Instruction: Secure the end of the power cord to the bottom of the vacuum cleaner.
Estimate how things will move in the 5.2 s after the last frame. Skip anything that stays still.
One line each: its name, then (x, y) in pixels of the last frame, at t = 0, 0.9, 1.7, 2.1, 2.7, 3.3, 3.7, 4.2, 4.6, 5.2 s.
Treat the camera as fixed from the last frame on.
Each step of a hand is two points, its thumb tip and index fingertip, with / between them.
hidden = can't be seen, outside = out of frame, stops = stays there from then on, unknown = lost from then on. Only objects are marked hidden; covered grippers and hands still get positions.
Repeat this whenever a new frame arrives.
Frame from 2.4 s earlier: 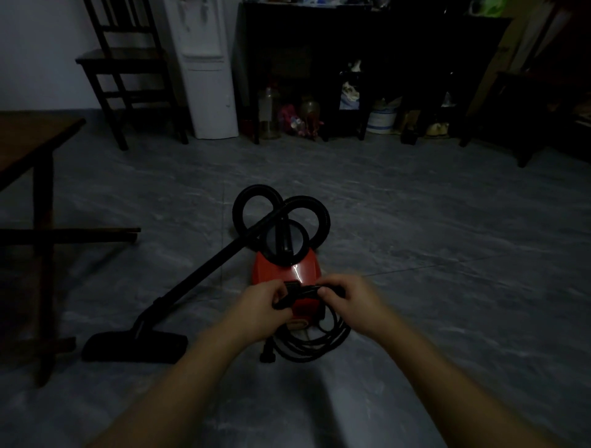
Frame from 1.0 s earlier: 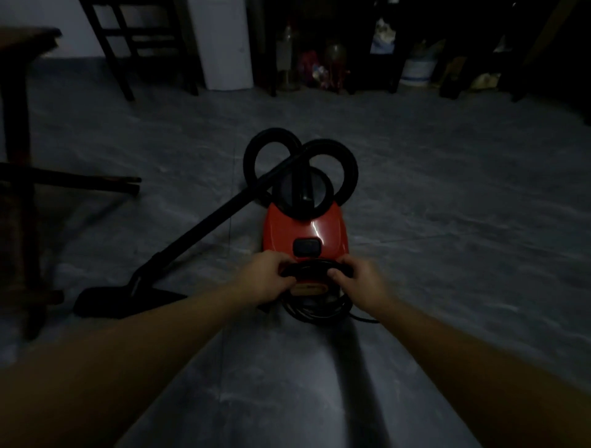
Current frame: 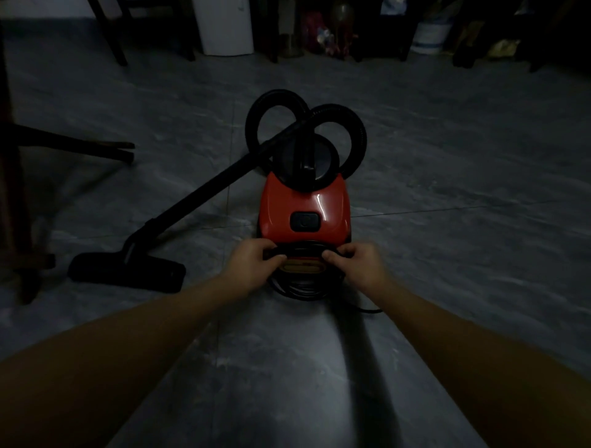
left hand: (282, 256)/(277, 257) (280, 261)/(274, 262) (276, 258)/(278, 247) (275, 260)/(275, 251) (277, 257)/(281, 243) (290, 258)/(284, 254) (292, 257)/(285, 251) (290, 254)/(289, 244) (292, 251)/(290, 242) (291, 247)/(288, 242)
right hand: (323, 254)/(329, 263) (317, 257)/(321, 263) (317, 255)/(322, 258) (316, 255)/(321, 251) (315, 252)/(319, 253) (319, 261)/(326, 245) (324, 257)/(325, 246) (328, 250)/(330, 246) (333, 244)/(332, 244) (333, 242)/(329, 243)

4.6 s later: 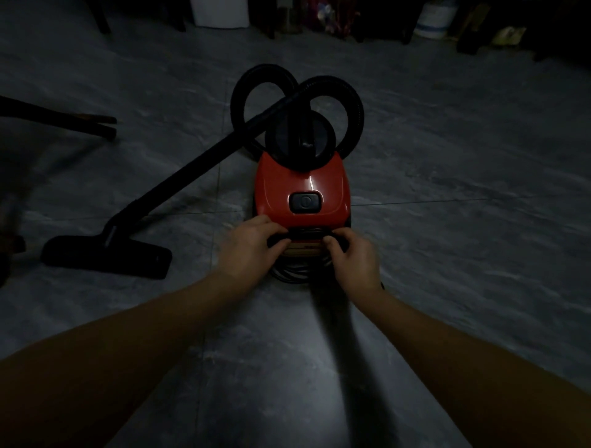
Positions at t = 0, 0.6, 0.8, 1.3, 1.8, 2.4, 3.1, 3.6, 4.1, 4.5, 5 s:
left hand: (286, 240)/(284, 231) (285, 236)/(281, 230) (281, 234)/(279, 230) (281, 234)/(278, 231) (277, 238)/(278, 232) (276, 242)/(278, 233) (276, 243)/(277, 229) (274, 248)/(276, 236) (276, 249)/(282, 233) (285, 245)/(285, 227) (282, 243)/(283, 231)
right hand: (329, 234)/(328, 233) (330, 232)/(325, 233) (331, 232)/(326, 233) (335, 229)/(329, 248) (333, 231)/(333, 232) (320, 240)/(325, 236) (316, 239)/(322, 239) (319, 246)/(325, 243) (314, 256)/(311, 233) (311, 245)/(314, 229) (309, 243)/(312, 233)

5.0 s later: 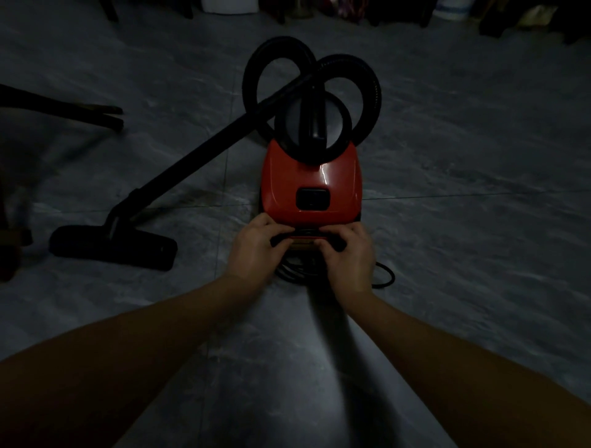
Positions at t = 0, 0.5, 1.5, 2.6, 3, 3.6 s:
right hand: (318, 239)/(321, 229) (328, 236)/(328, 226) (331, 234)/(332, 226) (325, 242)/(321, 231) (325, 239)/(320, 230) (332, 237)/(334, 233)

